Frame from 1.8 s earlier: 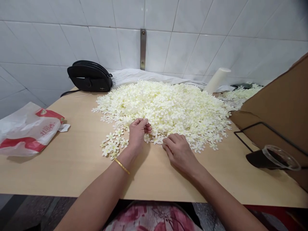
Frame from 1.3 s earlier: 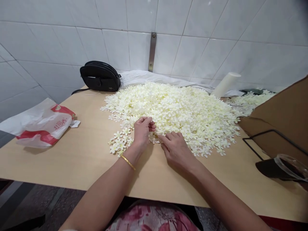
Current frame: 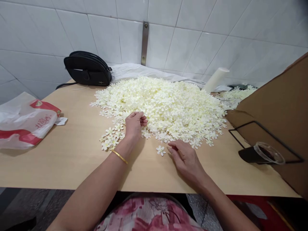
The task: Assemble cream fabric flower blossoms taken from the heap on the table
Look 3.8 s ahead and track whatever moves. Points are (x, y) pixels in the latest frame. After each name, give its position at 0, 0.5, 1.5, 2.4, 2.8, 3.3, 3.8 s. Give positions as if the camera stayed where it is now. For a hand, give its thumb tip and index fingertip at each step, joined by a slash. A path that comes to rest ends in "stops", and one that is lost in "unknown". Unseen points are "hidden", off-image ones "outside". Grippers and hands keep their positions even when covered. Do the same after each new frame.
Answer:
flat cream fabric petal piece: (161, 151) (166, 148) (184, 110) hidden hidden hidden hidden
left hand: (145, 114)/(143, 116) (147, 113)/(144, 116) (155, 119)/(155, 122) (157, 120)/(156, 124) (156, 120)/(155, 123) stops
right hand: (172, 150)/(169, 150) (171, 150)/(169, 153) (188, 111)/(186, 115) (177, 146)/(176, 146) (181, 144)/(179, 148) (172, 94)/(172, 100) (163, 84)/(163, 86)

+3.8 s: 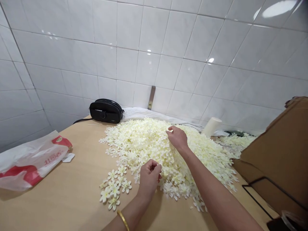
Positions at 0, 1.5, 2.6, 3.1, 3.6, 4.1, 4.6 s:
cream fabric flower blossom: (170, 132) (171, 142) (172, 175) (172, 171) (172, 171) (173, 171) (175, 173)
left hand: (163, 166)/(161, 172) (171, 141)/(170, 143) (174, 175)/(170, 176) (175, 171)/(173, 175) (172, 169)/(170, 173) (173, 168)/(175, 174) (176, 172)/(175, 174)
right hand: (168, 131)/(168, 132) (174, 144)/(168, 145) (188, 166)/(186, 168) (179, 173)/(175, 173) (187, 168)/(184, 168) (179, 175)/(173, 174) (180, 173)/(175, 175)

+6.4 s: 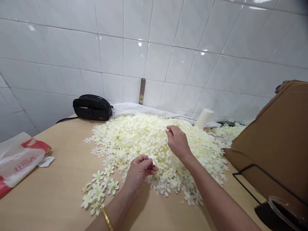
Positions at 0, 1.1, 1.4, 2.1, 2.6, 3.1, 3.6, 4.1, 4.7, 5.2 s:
cream fabric flower blossom: (153, 161) (159, 164) (157, 162) (157, 162) (157, 164) (158, 164) (157, 163) (160, 167) stops
left hand: (153, 160)/(150, 162) (158, 163)/(159, 166) (157, 161)/(156, 164) (156, 161)/(157, 164) (157, 162)/(157, 166) (160, 168)/(156, 167) (159, 167)/(155, 167) (160, 169)/(155, 169) (156, 165)/(158, 165) (159, 165)/(156, 168)
right hand: (169, 132)/(167, 131) (165, 165)/(161, 168) (163, 169)/(156, 164) (164, 169)/(157, 164) (163, 170)/(155, 166) (166, 168)/(159, 168) (163, 171)/(156, 169) (169, 163)/(166, 166) (168, 170)/(161, 166) (166, 171)/(159, 165)

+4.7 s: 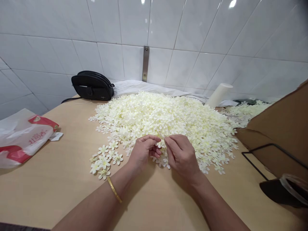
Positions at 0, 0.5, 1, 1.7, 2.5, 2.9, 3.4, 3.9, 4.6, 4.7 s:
cream fabric flower blossom: (161, 143) (160, 143) (159, 148) (162, 141) (155, 135) (157, 141) (155, 143) (159, 143) (163, 141) (163, 141)
left hand: (158, 141)/(160, 141) (161, 141)/(158, 144) (162, 139)/(160, 148) (163, 142)/(160, 145) (157, 136)/(154, 141) (157, 137)/(156, 135) (157, 137)/(153, 134) (159, 140)/(155, 135) (162, 141)/(161, 142) (163, 141)/(162, 143)
right hand: (170, 145)/(163, 141) (168, 146)/(161, 141) (165, 146)/(158, 146) (183, 133)/(179, 133) (161, 131)/(160, 134) (167, 109)/(167, 113) (160, 144)/(154, 145) (164, 145)/(157, 145) (167, 139)/(166, 139) (167, 139)/(167, 139)

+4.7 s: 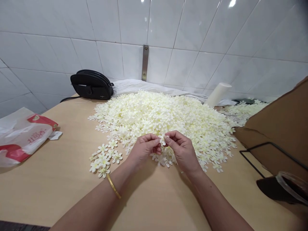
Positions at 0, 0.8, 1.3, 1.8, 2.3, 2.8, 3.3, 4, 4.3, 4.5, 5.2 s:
left hand: (162, 140)/(161, 142) (160, 139)/(157, 142) (161, 140)/(158, 143) (161, 141)/(160, 143) (161, 142)/(161, 143) (160, 143)/(160, 143) (158, 140)/(155, 140) (156, 137)/(154, 138) (160, 140)/(158, 142) (161, 141)/(159, 143) (164, 143)/(161, 144)
right hand: (166, 138)/(166, 138) (165, 141)/(159, 142) (166, 143)/(158, 139) (164, 143)/(157, 146) (165, 143)/(159, 148) (163, 143)/(159, 149) (182, 129)/(178, 130) (168, 138)/(161, 133) (165, 141)/(158, 138) (166, 142)/(157, 140) (167, 143)/(159, 143)

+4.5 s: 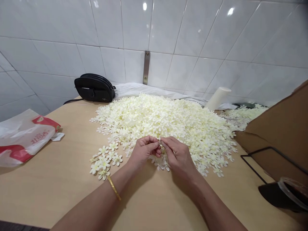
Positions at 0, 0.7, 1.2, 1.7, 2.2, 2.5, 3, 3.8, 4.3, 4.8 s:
left hand: (161, 144)/(159, 145) (164, 146)/(161, 147) (164, 146)/(162, 148) (164, 146)/(162, 148) (163, 146)/(161, 147) (162, 146)/(159, 147) (158, 142)/(156, 144) (163, 146)/(161, 148) (166, 147)/(164, 150) (162, 143)/(159, 147)
right hand: (165, 145)/(157, 143) (167, 146)/(158, 146) (167, 146)/(159, 146) (167, 145)/(160, 147) (166, 145)/(159, 144) (171, 142)/(166, 142) (184, 126)/(181, 127) (166, 142)/(163, 135) (169, 142)/(166, 137) (166, 146)/(159, 141)

